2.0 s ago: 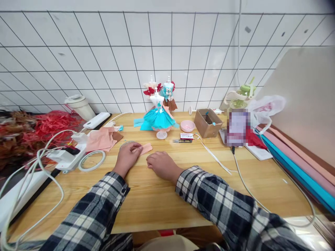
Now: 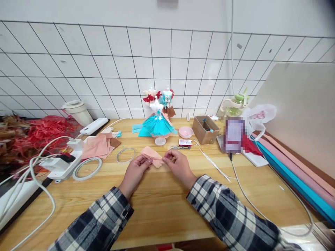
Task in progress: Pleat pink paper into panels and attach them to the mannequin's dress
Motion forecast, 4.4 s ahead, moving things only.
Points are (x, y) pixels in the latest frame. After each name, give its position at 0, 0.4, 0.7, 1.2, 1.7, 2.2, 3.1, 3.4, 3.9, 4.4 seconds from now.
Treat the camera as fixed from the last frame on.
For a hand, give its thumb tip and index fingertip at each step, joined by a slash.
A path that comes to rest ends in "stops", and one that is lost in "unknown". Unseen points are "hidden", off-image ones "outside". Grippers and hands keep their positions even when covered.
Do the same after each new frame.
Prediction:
pink crepe paper piece: (153, 157) (161, 163) (159, 163) (155, 162) (156, 157) (157, 156) (157, 164) (131, 148) (124, 145) (140, 157)
left hand: (153, 160)/(154, 159) (156, 164)/(160, 164) (154, 162)/(158, 158) (155, 161)/(157, 159) (146, 155)/(149, 153) (144, 154)/(145, 154) (144, 159)/(141, 164) (125, 149)/(127, 146) (115, 149)/(117, 141) (132, 153)/(131, 148)
right hand: (163, 158)/(164, 159) (163, 159)/(164, 159) (166, 158)/(163, 160) (167, 155)/(166, 155) (168, 156)/(168, 156) (174, 152)/(170, 150) (177, 158)/(173, 149) (175, 163)/(172, 160) (139, 220)/(135, 204) unknown

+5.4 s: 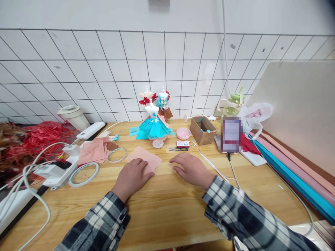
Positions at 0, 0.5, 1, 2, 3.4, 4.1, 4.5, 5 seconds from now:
pink crepe paper piece: (146, 159) (151, 158) (152, 159) (155, 161) (157, 164) (158, 166) (159, 167) (160, 170)
left hand: (151, 172)/(149, 168) (158, 177)/(157, 176) (157, 179)/(159, 180) (156, 181)/(156, 182) (158, 178)/(157, 181) stops
right hand: (175, 167)/(171, 164) (163, 176)/(162, 175) (167, 173)/(164, 174) (163, 178)/(164, 180) (163, 177)/(165, 179) stops

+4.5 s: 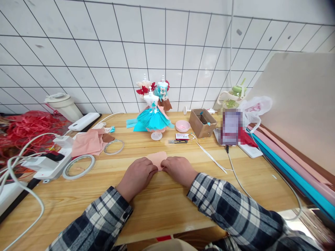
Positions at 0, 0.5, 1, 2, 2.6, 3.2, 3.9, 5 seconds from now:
pink crepe paper piece: (158, 159) (159, 162) (159, 164) (161, 168) (162, 169) (162, 169) (161, 166) (158, 168)
right hand: (164, 168)/(165, 169) (163, 169)/(165, 169) (164, 169)/(165, 169) (164, 169)/(166, 171) (166, 168)/(165, 169) (168, 167)/(169, 169) (163, 166)/(165, 167) (188, 134)/(189, 136)

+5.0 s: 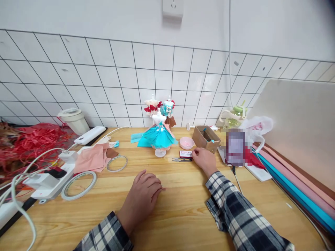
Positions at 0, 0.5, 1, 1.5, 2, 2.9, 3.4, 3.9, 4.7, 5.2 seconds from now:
pink crepe paper piece: (163, 189) (163, 189) (163, 188) (195, 172) (196, 162) (162, 170) (166, 172) stops
white twist-tie bundle with red and white label: (186, 154) (186, 154) (189, 156) (193, 158) (195, 156) (192, 156) stops
left hand: (160, 186)/(163, 188) (160, 186)/(162, 189) (160, 186)/(162, 189) (194, 173)/(194, 174) (195, 160)/(194, 162) (162, 170)/(163, 170) (166, 174)/(165, 174) (168, 175)/(169, 178) (167, 175)/(167, 176) (167, 174)/(167, 176)

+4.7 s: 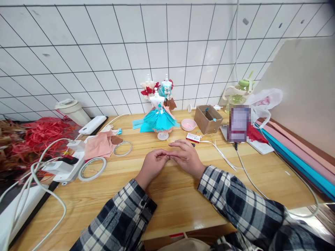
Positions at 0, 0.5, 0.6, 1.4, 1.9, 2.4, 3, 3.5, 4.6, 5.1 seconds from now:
pink crepe paper piece: (170, 155) (169, 154) (170, 154) (167, 152) (173, 162) (167, 154) (165, 166) (170, 165) (169, 163) (166, 160)
left hand: (170, 156)/(171, 157) (170, 155)/(170, 157) (170, 155)/(171, 157) (168, 151)/(169, 153) (170, 162)/(172, 164) (169, 152)/(169, 156) (172, 156)/(173, 161) (175, 160)/(173, 156) (169, 153)/(171, 159) (164, 150)/(166, 152)
right hand: (171, 156)/(167, 156) (172, 154)/(170, 155) (172, 154)/(171, 155) (171, 154)/(170, 152) (174, 157)/(175, 158) (171, 156)/(171, 157) (172, 156)/(168, 152) (173, 153)/(175, 154) (170, 159)/(169, 152) (176, 155)/(172, 146)

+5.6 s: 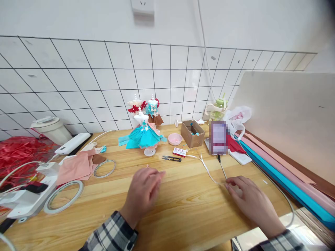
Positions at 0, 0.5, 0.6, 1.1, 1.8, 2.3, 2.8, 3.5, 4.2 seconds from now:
left hand: (156, 183)/(164, 175) (189, 182)/(188, 163) (188, 172)/(186, 156) (190, 169)/(187, 156) (190, 170)/(188, 157) (189, 170)/(187, 157) (188, 170)/(187, 157) (190, 170)/(191, 156) (213, 189)/(217, 191)
right hand: (228, 187)/(227, 185) (197, 156)/(200, 158) (197, 156)/(198, 159) (208, 156)/(207, 146) (216, 162)/(211, 156) (218, 160)/(216, 153) (223, 165)/(221, 164) (232, 173)/(230, 170) (218, 190)/(216, 189)

